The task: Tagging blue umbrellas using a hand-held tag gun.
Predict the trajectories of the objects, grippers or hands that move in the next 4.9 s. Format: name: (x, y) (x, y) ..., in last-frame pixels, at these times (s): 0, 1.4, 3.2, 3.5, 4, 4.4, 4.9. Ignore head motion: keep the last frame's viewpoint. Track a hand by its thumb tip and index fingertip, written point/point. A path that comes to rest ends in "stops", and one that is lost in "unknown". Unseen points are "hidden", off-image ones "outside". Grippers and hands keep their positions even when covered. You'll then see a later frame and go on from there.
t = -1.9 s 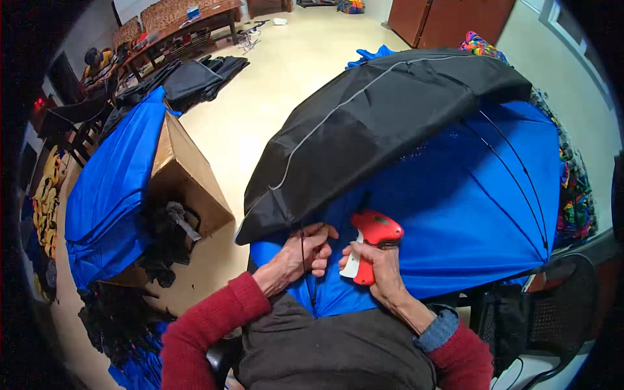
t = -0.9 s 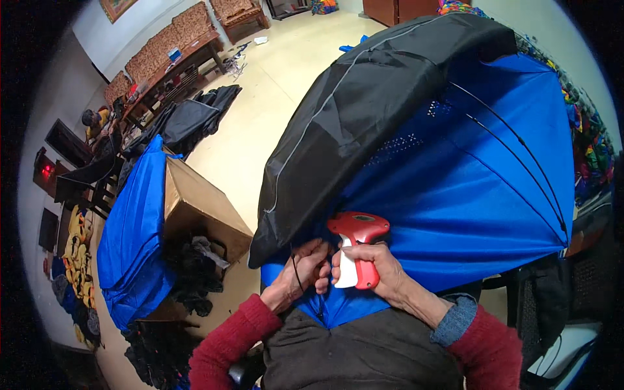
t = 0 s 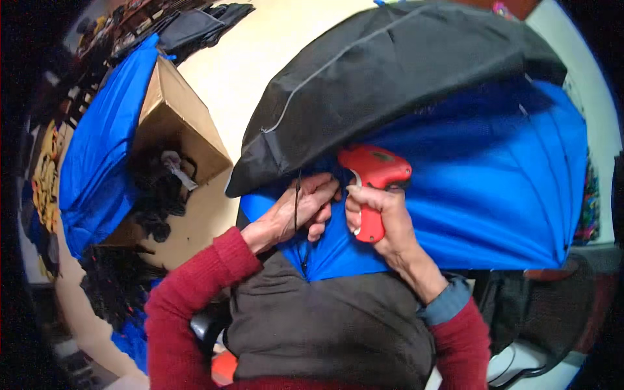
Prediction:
blue and black umbrella: (409, 136) (414, 126) (403, 160) (404, 161) (404, 159) (400, 161) (405, 151)
red and white tag gun: (373, 185) (388, 241) (374, 137) (374, 139) (378, 140) (370, 143) (383, 143)
left hand: (335, 184)/(335, 201) (317, 68)/(336, 74) (345, 115)/(350, 119) (345, 116)/(348, 121) (335, 115)/(340, 124) (333, 126)/(335, 126) (338, 121)/(342, 123)
right hand: (355, 194)/(351, 190) (371, 252)/(367, 241) (374, 116)/(361, 112) (387, 109)/(367, 106) (368, 130)/(360, 117) (375, 133)/(369, 117) (384, 128)/(373, 130)

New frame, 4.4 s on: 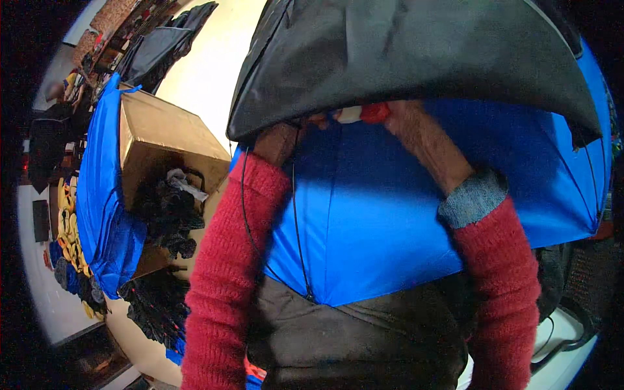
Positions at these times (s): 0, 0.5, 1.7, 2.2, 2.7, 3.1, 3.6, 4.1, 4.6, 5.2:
blue and black umbrella: (405, 125) (406, 113) (409, 80) (421, 77) (430, 82) (430, 81) (425, 81) (449, 80) (403, 58) (440, 74)
red and white tag gun: (364, 111) (380, 107) (376, 176) (369, 178) (362, 178) (359, 179) (363, 174) (376, 187) (443, 276) (329, 288)
left hand: (313, 104)/(318, 102) (316, 97)/(324, 97) (321, 162)/(332, 181) (319, 164)/(328, 187) (314, 166)/(320, 190) (315, 169)/(322, 190) (313, 170)/(320, 193) (310, 165)/(316, 190) (193, 129)/(205, 136) (260, 218)/(284, 176)
right hand: (366, 98)/(355, 82) (376, 89)/(365, 94) (358, 186)/(358, 177) (354, 187)/(344, 185) (348, 189)/(339, 186) (342, 194)/(336, 186) (349, 187)/(339, 183) (349, 213)/(349, 195) (429, 325)/(393, 276) (324, 317)/(321, 306)

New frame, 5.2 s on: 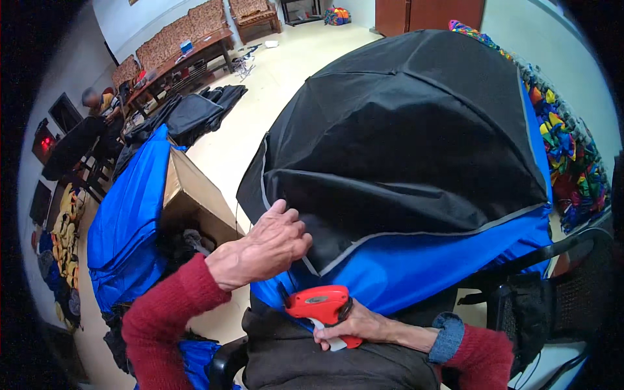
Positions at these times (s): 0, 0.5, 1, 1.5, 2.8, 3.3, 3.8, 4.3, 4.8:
blue and black umbrella: (400, 175) (390, 170) (379, 178) (387, 188) (391, 195) (388, 195) (390, 186) (392, 176) (390, 177)
red and white tag gun: (323, 314) (325, 311) (339, 309) (381, 221) (368, 188) (364, 183) (373, 201) (367, 242) (360, 254)
left hand: (281, 263)/(301, 237) (231, 201)/(232, 209) (321, 149)/(329, 153) (339, 173)/(346, 190) (337, 186)/(339, 178) (336, 185)/(339, 182) (323, 169)/(335, 180) (328, 234)/(336, 247) (327, 236)/(333, 248)
right hand: (318, 334)/(316, 330) (320, 332)/(317, 327) (332, 333)/(323, 318) (367, 228)/(370, 224) (358, 185)/(353, 182) (352, 183)/(350, 181) (363, 202)/(360, 201) (356, 248)/(353, 244) (347, 259)/(347, 255)

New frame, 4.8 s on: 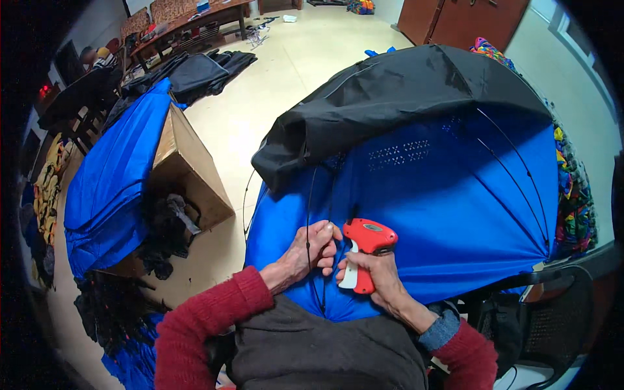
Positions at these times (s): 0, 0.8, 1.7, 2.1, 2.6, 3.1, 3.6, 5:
blue and black umbrella: (409, 175) (409, 174) (420, 176) (416, 164) (422, 193) (411, 173) (400, 184) (405, 203)
red and white tag gun: (366, 250) (367, 245) (365, 243) (463, 266) (340, 283) (345, 279) (385, 271) (378, 191)
left hand: (333, 225)/(337, 240) (333, 228)/(334, 247) (338, 232)/(336, 250) (290, 177)/(276, 193) (288, 108)/(285, 96) (273, 19)/(274, 33) (326, 133)/(340, 144) (349, 179)/(350, 166)
right hand: (353, 254)/(350, 249) (360, 248)/(349, 245) (349, 251)/(347, 250) (459, 293)/(431, 267) (325, 289)/(322, 281) (332, 287)/(327, 278) (370, 281)/(367, 270) (370, 186)/(364, 185)

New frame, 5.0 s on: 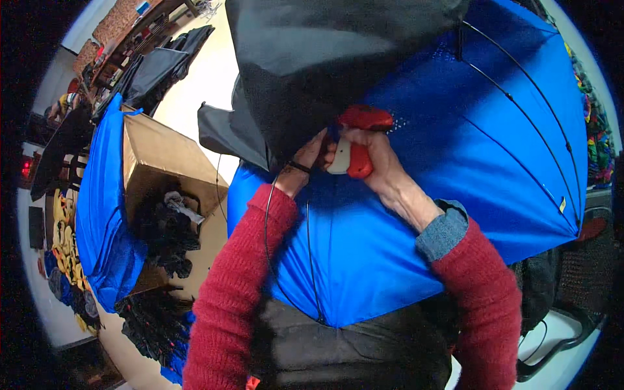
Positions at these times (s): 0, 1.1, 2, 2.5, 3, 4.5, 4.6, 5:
blue and black umbrella: (400, 141) (392, 141) (389, 133) (399, 111) (391, 110) (401, 118) (401, 118) (387, 99)
red and white tag gun: (358, 136) (356, 138) (359, 134) (373, 215) (364, 212) (357, 221) (357, 224) (374, 303)
left hand: (324, 128)/(323, 112) (323, 128)/(321, 113) (308, 115)/(317, 132) (303, 207)/(321, 220) (311, 199)/(322, 215) (317, 204)/(323, 224) (318, 205)/(324, 226) (310, 145)/(309, 171)
right hand: (346, 132)/(340, 133) (345, 131)/(338, 132) (340, 136)/(339, 142) (355, 224)/(351, 218) (347, 220)/(346, 215) (336, 236)/(332, 228) (336, 238)/(333, 228) (351, 311)/(343, 297)

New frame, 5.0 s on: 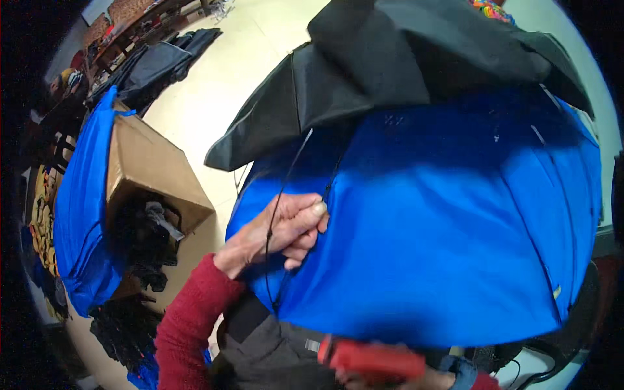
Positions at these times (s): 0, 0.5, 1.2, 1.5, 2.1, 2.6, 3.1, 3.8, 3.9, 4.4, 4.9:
blue and black umbrella: (409, 166) (453, 158) (403, 94) (399, 69) (386, 44) (374, 69) (363, 106) (446, 173) (443, 182) (378, 167) (413, 183)
red and white tag gun: (372, 361) (382, 356) (464, 341) (473, 324) (461, 346) (441, 365) (477, 305) (556, 318) (563, 340) (452, 307) (416, 314)
black plastic chair: (570, 327) (570, 327) (570, 327) (570, 327) (550, 366) (552, 342) (576, 347) stops
left hand: (321, 204)/(316, 230) (323, 135)/(311, 157) (202, 125)/(223, 135) (203, 122)/(223, 133) (232, 102)/(248, 109) (216, 123)/(233, 138) (210, 140)/(215, 155) (311, 114)/(324, 124) (339, 116)/(340, 125) (345, 157)/(361, 179) (354, 152)/(350, 167)
right hand: (353, 369)/(342, 354) outside/(354, 374) (441, 360)/(445, 345) (468, 322)/(470, 313) (463, 344)/(464, 338) (435, 368)/(439, 357) (464, 306)/(475, 289) (556, 327)/(555, 303) (558, 336)/(560, 306) (431, 328)/(432, 297) (392, 330)/(399, 303)

